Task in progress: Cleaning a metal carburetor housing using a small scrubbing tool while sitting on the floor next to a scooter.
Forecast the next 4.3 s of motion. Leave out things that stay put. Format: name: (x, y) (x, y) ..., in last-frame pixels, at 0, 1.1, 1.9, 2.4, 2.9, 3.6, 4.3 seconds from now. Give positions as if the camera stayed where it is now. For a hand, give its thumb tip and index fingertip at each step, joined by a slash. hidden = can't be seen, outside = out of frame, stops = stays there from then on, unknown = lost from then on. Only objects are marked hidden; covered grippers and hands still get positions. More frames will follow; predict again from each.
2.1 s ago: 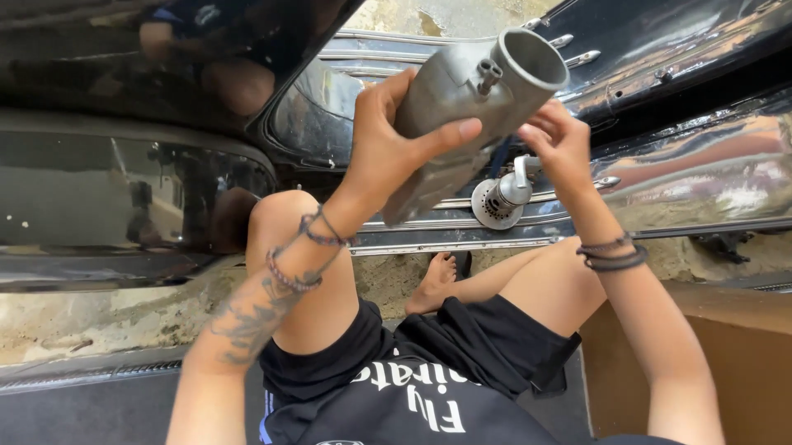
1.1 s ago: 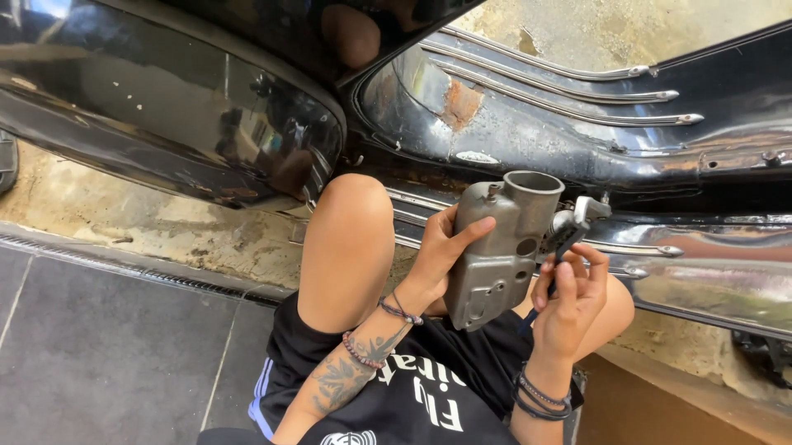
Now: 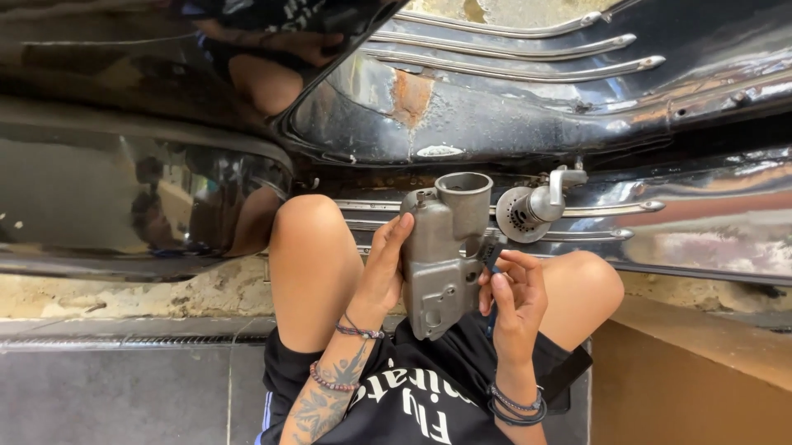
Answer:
grey metal carburetor housing: (442, 253) (434, 235) (431, 251) (432, 249) (423, 241) (422, 235) (439, 240)
small blue-handled scrubbing brush: (491, 269) (446, 313) (449, 313) (468, 296) (456, 277) (466, 278) (483, 258)
left hand: (413, 210)/(423, 225) (393, 213)/(411, 230) (395, 225)/(410, 238) (399, 227)/(412, 237) (391, 218)/(397, 243) (392, 218)/(398, 242) (418, 193)/(421, 195)
right hand: (498, 275)/(502, 252) (446, 301)/(452, 296) (448, 306)/(452, 301) (459, 296)/(464, 292) (456, 279)/(459, 275) (457, 278)/(460, 275) (461, 257)/(471, 237)

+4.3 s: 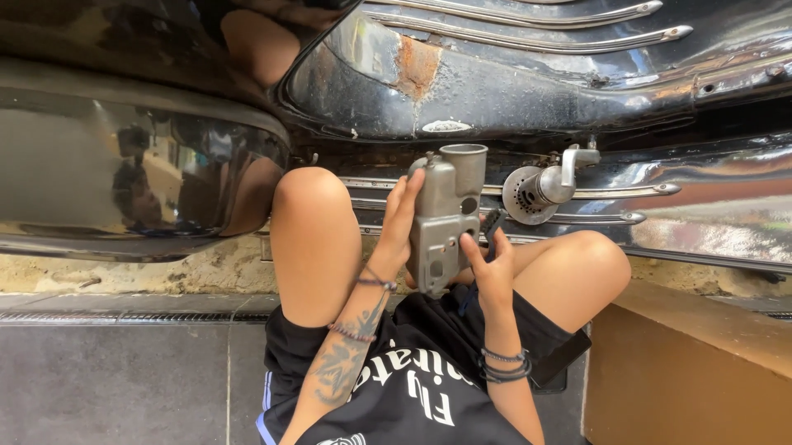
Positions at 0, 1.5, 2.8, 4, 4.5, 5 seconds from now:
grey metal carburetor housing: (445, 218) (444, 177) (444, 177) (431, 175) stops
small blue-handled scrubbing brush: (490, 237) (476, 214) (460, 220) (448, 174) (453, 171) (443, 184)
left hand: (426, 166)/(429, 169) (438, 161)/(413, 149) (438, 161)/(418, 152) stops
right hand: (468, 236)/(478, 216) (478, 204)/(495, 190) (468, 217)/(469, 207) (446, 180)/(442, 158) (450, 176)/(445, 155) (447, 183)/(441, 165)

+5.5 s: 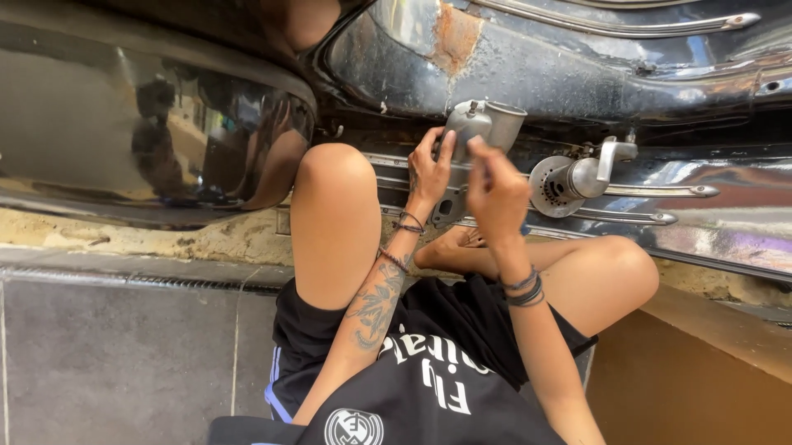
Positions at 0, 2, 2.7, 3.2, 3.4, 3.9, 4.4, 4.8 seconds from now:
small blue-handled scrubbing brush: (484, 167) (491, 161) (505, 163) (501, 164) (491, 186) (507, 192) (541, 139) (530, 145)
right hand: (484, 157)/(476, 138) (491, 170)/(482, 148) (502, 168)/(497, 149) (497, 174)/(493, 156) (486, 190)/(487, 182) (492, 188)/(495, 186) (521, 143)/(529, 142) (518, 143)/(526, 142)

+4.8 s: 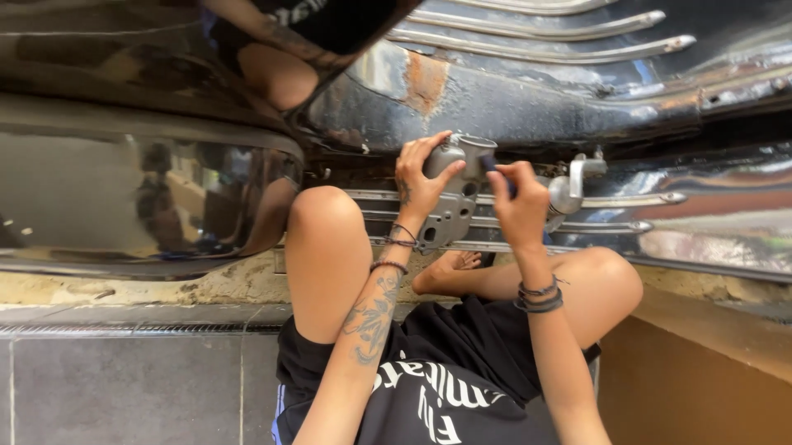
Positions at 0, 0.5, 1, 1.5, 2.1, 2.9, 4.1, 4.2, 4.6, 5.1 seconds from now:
small blue-handled scrubbing brush: (500, 177) (495, 164) (526, 193) (481, 247) (471, 240) (472, 249) (466, 264) (468, 241) (443, 278) (445, 272)
left hand: (468, 163)/(452, 132) (446, 150)/(448, 135) (451, 154)/(449, 145) (449, 156)/(446, 149) (454, 153)/(449, 146) (476, 167)/(453, 147) (472, 168)/(452, 150) (470, 166)/(452, 150) (462, 160)/(450, 149) (458, 157)/(451, 146)
right hand: (489, 175)/(497, 173) (485, 168)/(492, 167) (526, 198)/(531, 192) (491, 251)/(492, 228) (473, 247)/(475, 222) (469, 248)/(475, 226) (463, 265)/(464, 244) (465, 247)/(467, 225) (442, 275)/(440, 258) (442, 267)/(442, 263)

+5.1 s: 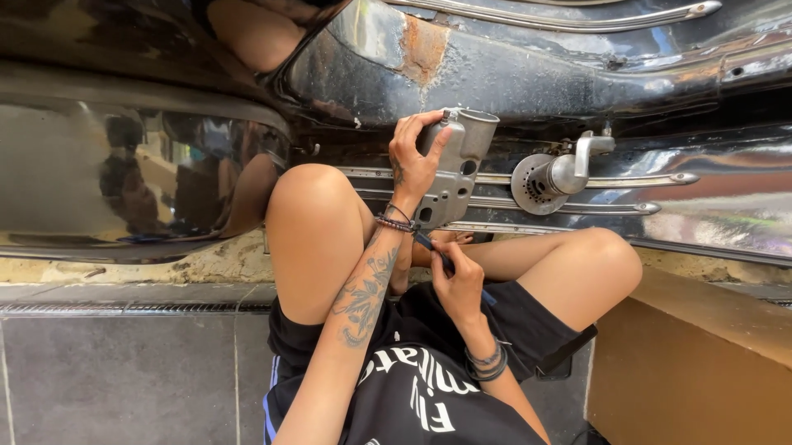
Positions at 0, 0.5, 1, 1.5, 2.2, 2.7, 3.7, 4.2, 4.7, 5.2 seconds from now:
small blue-handled scrubbing brush: (438, 253) (438, 247) (461, 230) (469, 205) (466, 217) (487, 186) (480, 172) (452, 227) (441, 238) (438, 237)
left hand: (452, 128)/(445, 117) (453, 129)/(445, 118) (455, 131)/(447, 118) (453, 130)/(445, 117) (455, 129)/(448, 116) (457, 129)/(450, 117) (436, 124)/(449, 117) (429, 128)/(450, 118) (473, 131)/(455, 110) (503, 135)/(481, 124)
right hand: (436, 248)/(435, 244) (436, 241)/(433, 236) (458, 228)/(460, 221) (465, 211)/(472, 191) (462, 218)/(465, 196) (482, 192)/(485, 177) (476, 172)/(472, 161) (441, 223)/(437, 215) stops

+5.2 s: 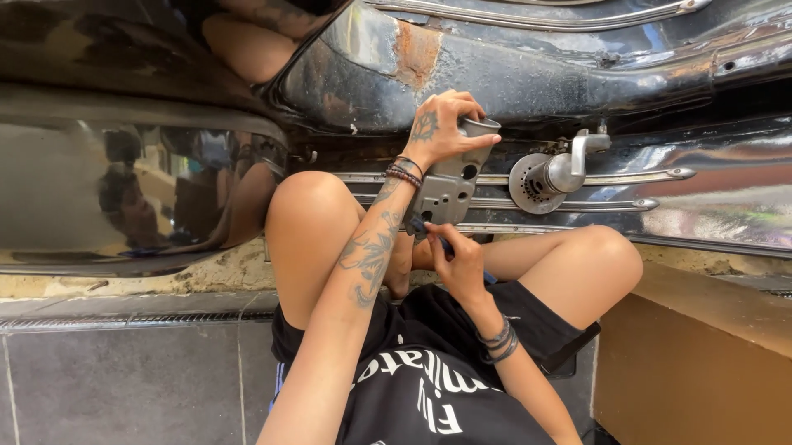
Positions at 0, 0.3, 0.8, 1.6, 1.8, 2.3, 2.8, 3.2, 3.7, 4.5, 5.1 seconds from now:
small blue-handled scrubbing brush: (437, 240) (456, 218) (444, 232) (453, 230) (449, 239) (447, 221) (472, 214) (456, 244) (448, 252) (461, 224) (457, 235)
right hand: (437, 229)/(431, 222) (450, 212)/(444, 207) (445, 227)/(441, 217) (449, 226)/(443, 223) (447, 230)/(437, 227) (443, 219)/(439, 211) (457, 220)/(458, 210) (454, 242)/(458, 236) (448, 250)/(452, 243) (458, 226)/(460, 224) (460, 233)/(461, 231)

